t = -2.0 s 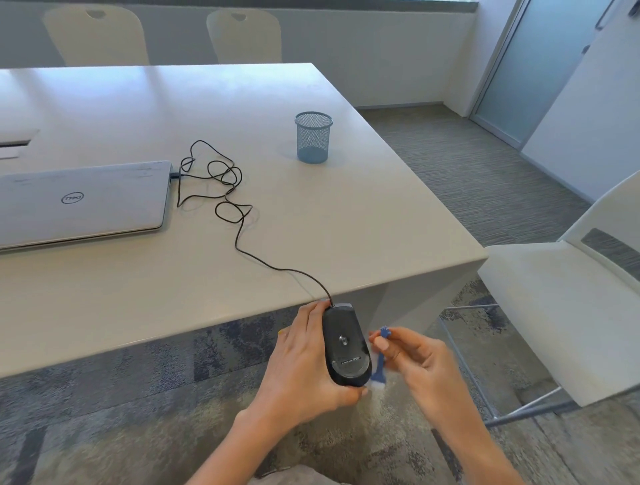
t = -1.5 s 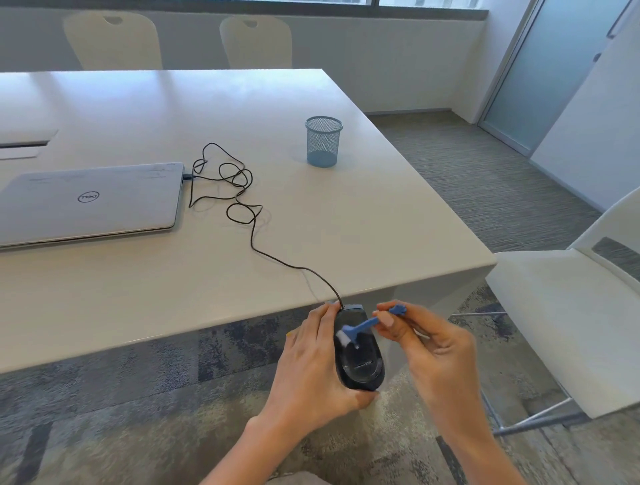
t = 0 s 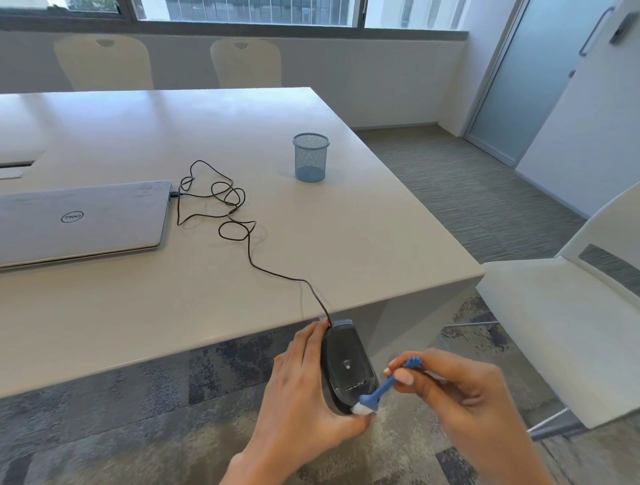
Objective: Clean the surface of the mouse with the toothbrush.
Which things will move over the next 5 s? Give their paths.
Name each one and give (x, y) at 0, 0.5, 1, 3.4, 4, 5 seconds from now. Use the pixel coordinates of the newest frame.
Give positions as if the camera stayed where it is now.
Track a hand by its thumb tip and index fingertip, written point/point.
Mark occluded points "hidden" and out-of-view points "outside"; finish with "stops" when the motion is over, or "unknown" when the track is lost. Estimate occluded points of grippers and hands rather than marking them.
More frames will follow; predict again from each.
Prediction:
black wired computer mouse: (349, 367) (347, 369) (344, 369) (338, 371) (343, 362) (330, 358)
small blue toothbrush: (386, 386) (413, 369) (385, 384) (385, 323) (371, 393) (372, 375)
left hand: (384, 419)/(330, 312) (385, 426)/(332, 316) (375, 415)/(316, 302) (331, 382)/(319, 333) (373, 417)/(321, 309) (365, 413)/(312, 311)
right hand: (397, 374)/(390, 372) (419, 362)/(417, 352) (388, 369)/(385, 378) (398, 304)/(387, 312) (369, 356)/(360, 369) (371, 355)/(358, 356)

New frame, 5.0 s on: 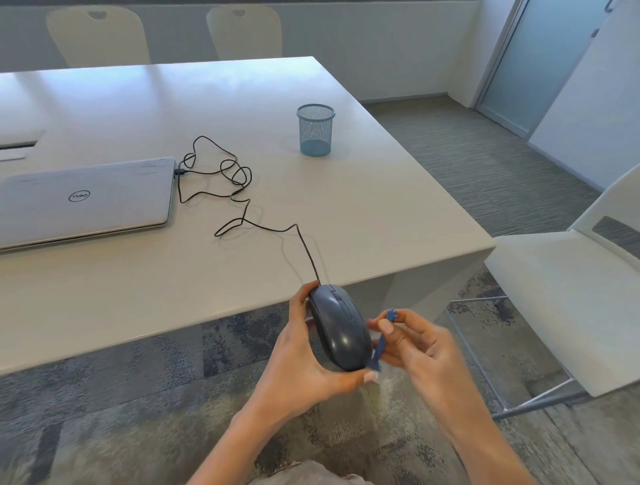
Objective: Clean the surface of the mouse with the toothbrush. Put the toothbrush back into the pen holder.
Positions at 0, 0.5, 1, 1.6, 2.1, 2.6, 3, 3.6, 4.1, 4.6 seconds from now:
black wired computer mouse: (340, 327) (344, 330) (343, 323) (327, 269) (304, 221) (280, 194) (277, 187) (282, 183) stops
small blue toothbrush: (382, 343) (376, 315) (378, 305) (403, 286) (343, 233) (310, 200) (320, 165) (330, 83) (319, 105) (320, 116)
left hand: (375, 378)/(321, 283) (378, 384)/(324, 282) (377, 375)/(320, 275) (363, 315)/(302, 227) (332, 256)/(287, 184) (298, 219)/(264, 163) (294, 211)/(262, 160) (303, 205)/(263, 156) stops
right hand: (381, 324)/(368, 325) (403, 299)/(394, 289) (387, 307)/(378, 295) (399, 255)/(391, 262) (332, 208)/(324, 215) (302, 182)/(298, 190) (313, 148)/(308, 151) (333, 65)/(333, 67) (323, 87)/(323, 91) (322, 96)/(322, 102)

